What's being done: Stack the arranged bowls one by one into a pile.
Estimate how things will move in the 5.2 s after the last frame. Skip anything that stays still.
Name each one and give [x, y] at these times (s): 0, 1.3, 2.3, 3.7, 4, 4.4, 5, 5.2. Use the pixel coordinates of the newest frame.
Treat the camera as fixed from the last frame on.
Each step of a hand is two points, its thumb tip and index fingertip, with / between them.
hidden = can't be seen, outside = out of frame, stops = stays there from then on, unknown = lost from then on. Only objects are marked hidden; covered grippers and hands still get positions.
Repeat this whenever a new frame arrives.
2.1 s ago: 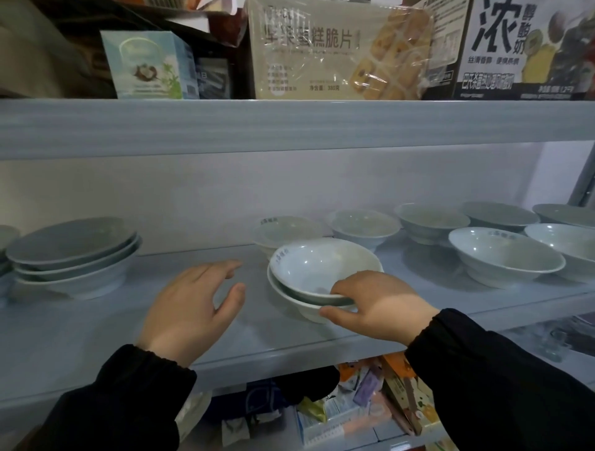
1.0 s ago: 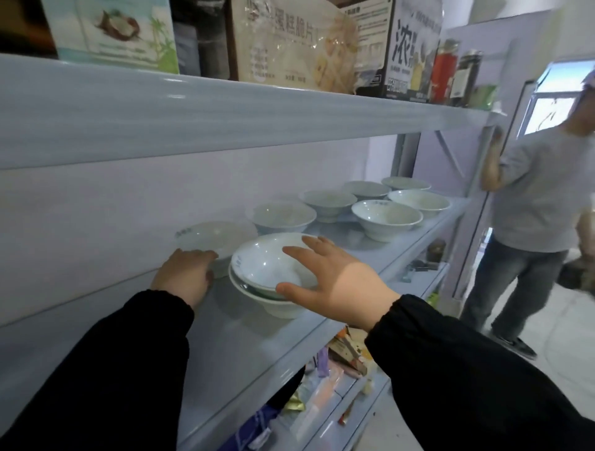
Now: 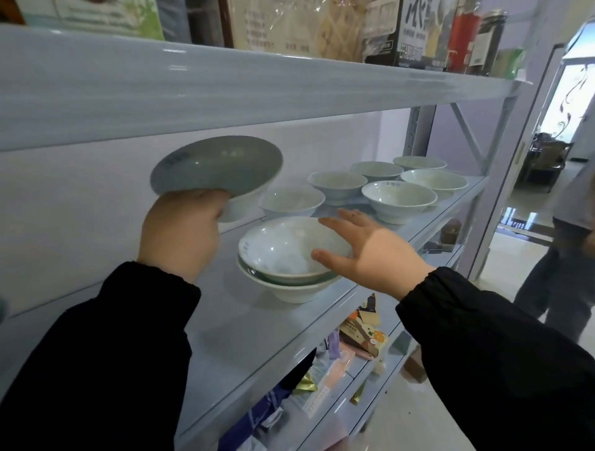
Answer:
pale ceramic bowl: [292, 289] [304, 289] [178, 318] [181, 311] stops
pale ceramic bowl with blue lettering: [294, 251] [304, 276] [171, 302] [165, 295] stops
pale ceramic bowl with blue lettering: [218, 175] [297, 238] [157, 263] [143, 265] stops
pale ceramic bowl with blue lettering: [398, 200] [398, 200] hidden [399, 196] [396, 198] [370, 170] [288, 194] [290, 196]
left hand: [208, 219]/[214, 216] [308, 260]/[298, 254] [110, 367]/[84, 337] [380, 220]/[360, 202] [368, 217]/[350, 198] [329, 216]/[313, 197] [301, 230]/[286, 218] [301, 232]/[285, 220]
right hand: [315, 251]/[321, 216] [355, 275]/[328, 231] [203, 313]/[188, 251] [408, 214]/[396, 193] [407, 206]/[400, 206] [386, 190]/[384, 185] [312, 200]/[306, 199] [312, 203]/[302, 201]

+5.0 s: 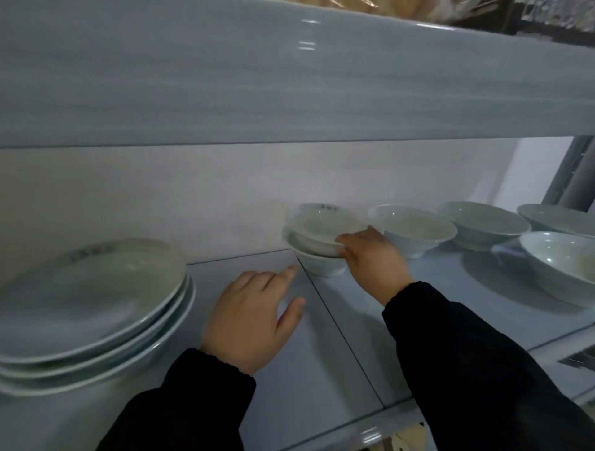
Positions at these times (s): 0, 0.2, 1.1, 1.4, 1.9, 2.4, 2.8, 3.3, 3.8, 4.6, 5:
pale ceramic bowl with blue lettering: [327, 229] [327, 232] [335, 235] [335, 235] [335, 235] [335, 235] [335, 235] [335, 235] [335, 235] [332, 246] [323, 247]
pale ceramic bowl: [412, 230] [412, 230] [412, 230] [412, 230] [412, 230] [414, 226] [422, 200] [321, 199] [307, 224] [301, 222] [295, 222]
left hand: [297, 297]/[290, 269] [297, 299]/[290, 272] [297, 302]/[287, 276] [354, 285]/[340, 256] [445, 258]/[433, 232] [412, 255]/[414, 250] [424, 226]/[432, 214] [348, 220]/[343, 214] [339, 242]/[333, 232] [355, 239]/[341, 251] [356, 240]/[341, 251]
right hand: [349, 247]/[343, 244] [346, 252]/[337, 245] [347, 273]/[338, 249] [421, 268]/[408, 238] [485, 280]/[477, 242] [479, 283]/[467, 248] [481, 287]/[465, 253] [485, 293]/[461, 258] stops

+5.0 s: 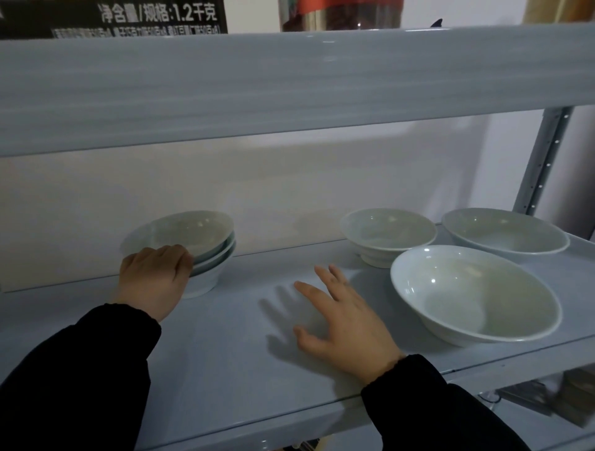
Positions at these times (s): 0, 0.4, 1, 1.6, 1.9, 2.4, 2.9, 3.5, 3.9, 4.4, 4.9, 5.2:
pale ceramic bowl: [203, 280] [215, 273] [191, 281] stops
pale ceramic bowl with blue lettering: [206, 263] [217, 255] [192, 266] stops
pale ceramic bowl: [178, 238] [179, 236] [194, 238] stops
pale ceramic bowl: [474, 295] [474, 295] [474, 295] [474, 295] [474, 295] [474, 295] [474, 295] [468, 289] [432, 231] [399, 202] [383, 223] [385, 225]
left hand: [179, 261]/[171, 272] [203, 253]/[194, 243] [281, 291]/[282, 262] [274, 293]/[281, 263] [274, 294]/[282, 261] [289, 305]/[295, 271] [354, 298]/[356, 271] [350, 293]/[349, 268] [351, 292]/[351, 266] [353, 291]/[351, 266] [349, 288]/[344, 263] [349, 288]/[344, 261]
right hand: [298, 328]/[297, 283] [297, 326]/[297, 280] [302, 317]/[306, 276] [309, 313]/[317, 277] [315, 316]/[327, 282] [371, 328]/[372, 281] [449, 343]/[441, 304] [474, 331]/[473, 327] [441, 272]/[443, 268] [406, 231]/[406, 229] [393, 244]/[390, 238] [383, 263]/[384, 231]

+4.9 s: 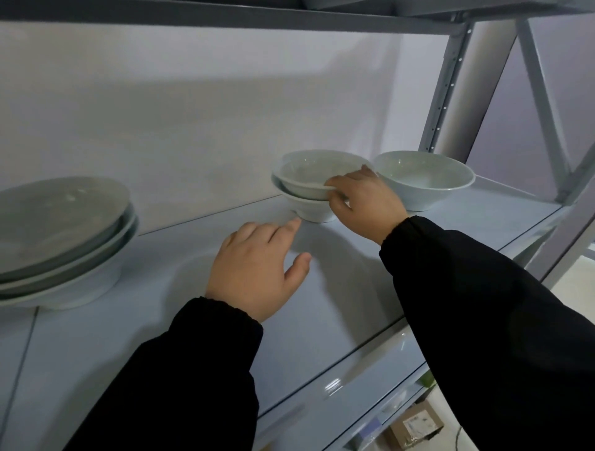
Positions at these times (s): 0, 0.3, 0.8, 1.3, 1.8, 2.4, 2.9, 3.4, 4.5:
pale ceramic bowl: [322, 173] [333, 181] stops
pale ceramic bowl: [423, 178] [423, 178] [423, 178] [423, 178] [423, 178] [430, 172] [386, 107] [335, 156] [323, 163]
left hand: [302, 252]/[289, 223] [302, 252]/[289, 221] [298, 252]/[285, 221] [346, 225]/[332, 197] [346, 233]/[331, 202] [345, 231]/[328, 201] [347, 230]/[329, 200] [347, 228]/[327, 200] [338, 224]/[315, 195]
right hand: [337, 194]/[330, 188] [334, 217]/[330, 180] [357, 235]/[354, 203] [367, 225]/[365, 198] [413, 204]/[417, 176] [426, 186]/[421, 189] [392, 138]/[393, 138] [348, 176]/[350, 175] [363, 208]/[366, 167]

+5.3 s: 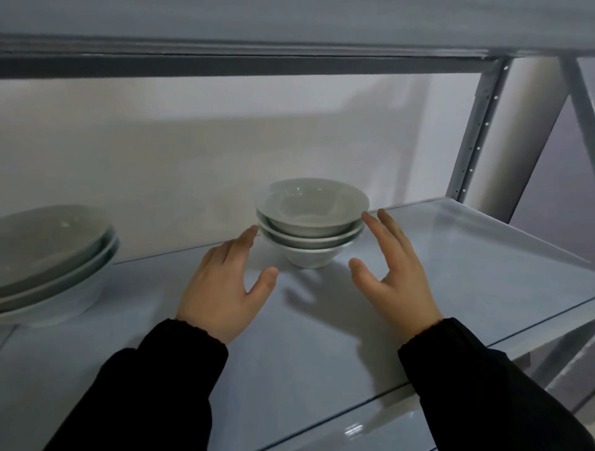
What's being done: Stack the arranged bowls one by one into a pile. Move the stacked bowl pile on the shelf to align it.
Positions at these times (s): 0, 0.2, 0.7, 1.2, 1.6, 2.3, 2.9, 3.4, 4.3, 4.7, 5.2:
pale ceramic bowl: [310, 256] [310, 256] [310, 256] [310, 256] [317, 255] [310, 268] [311, 284] [314, 289] [321, 297] stops
pale ceramic bowl: [310, 241] [310, 241] [310, 241] [310, 241] [313, 243] [307, 252] [308, 268] [310, 272] [319, 280] stops
pale ceramic bowl: [311, 206] [311, 206] [311, 206] [311, 206] [313, 206] [308, 215] [307, 227] [310, 231] [320, 235] stops
left hand: [271, 268]/[251, 228] [272, 270]/[254, 228] [267, 269]/[246, 230] [245, 213]/[236, 205] [275, 231]/[259, 216] [245, 231]/[258, 235] [236, 232]/[245, 240] [235, 232]/[253, 225] [262, 230]/[264, 212] stops
right hand: [354, 261]/[361, 212] [356, 258]/[366, 212] [359, 257]/[370, 214] [396, 195]/[396, 169] [378, 209]/[369, 189] [385, 216]/[371, 199] [388, 214]/[371, 199] [388, 213]/[370, 203] [386, 217]/[361, 201] stops

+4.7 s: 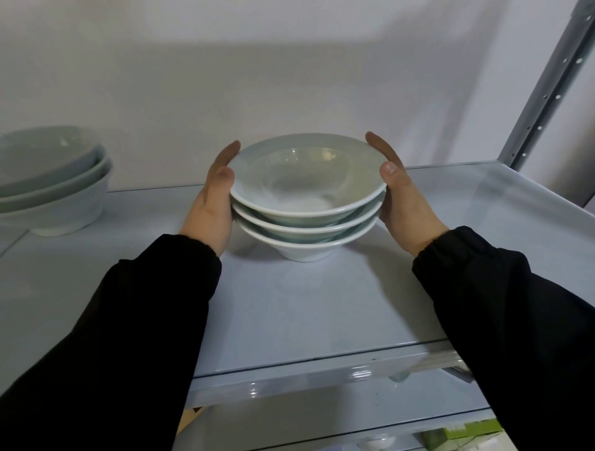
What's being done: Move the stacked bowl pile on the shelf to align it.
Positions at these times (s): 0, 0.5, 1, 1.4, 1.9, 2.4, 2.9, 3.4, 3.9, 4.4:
pale ceramic bowl: [52, 215] [52, 215] [52, 215] [52, 215] [52, 215] [52, 215] [52, 215] [52, 215] [51, 221] [59, 228]
pale ceramic bowl with blue lettering: [48, 194] [48, 194] [48, 194] [48, 194] [48, 194] [48, 194] [48, 194] [48, 194] [49, 205] [58, 212]
pale ceramic bowl: [43, 159] [43, 159] [43, 159] [43, 159] [43, 159] [43, 159] [43, 159] [43, 159] [44, 163] [54, 168]
pale ceramic bowl: [306, 248] [304, 250] [345, 238] stops
pale ceramic bowl: [307, 231] [306, 233] [341, 222] stops
left hand: [230, 167]/[239, 144] [228, 167]/[243, 147] [228, 197]/[221, 163] [141, 242]/[141, 175] [28, 300]/[21, 220] outside outside outside outside outside
right hand: [374, 164]/[364, 140] [373, 167]/[363, 142] [375, 167]/[370, 141] [343, 206]/[347, 126] [218, 284]/[202, 154] [113, 314]/[100, 187] outside outside/[52, 136] [3, 210]/[65, 156] [12, 211]/[71, 161]

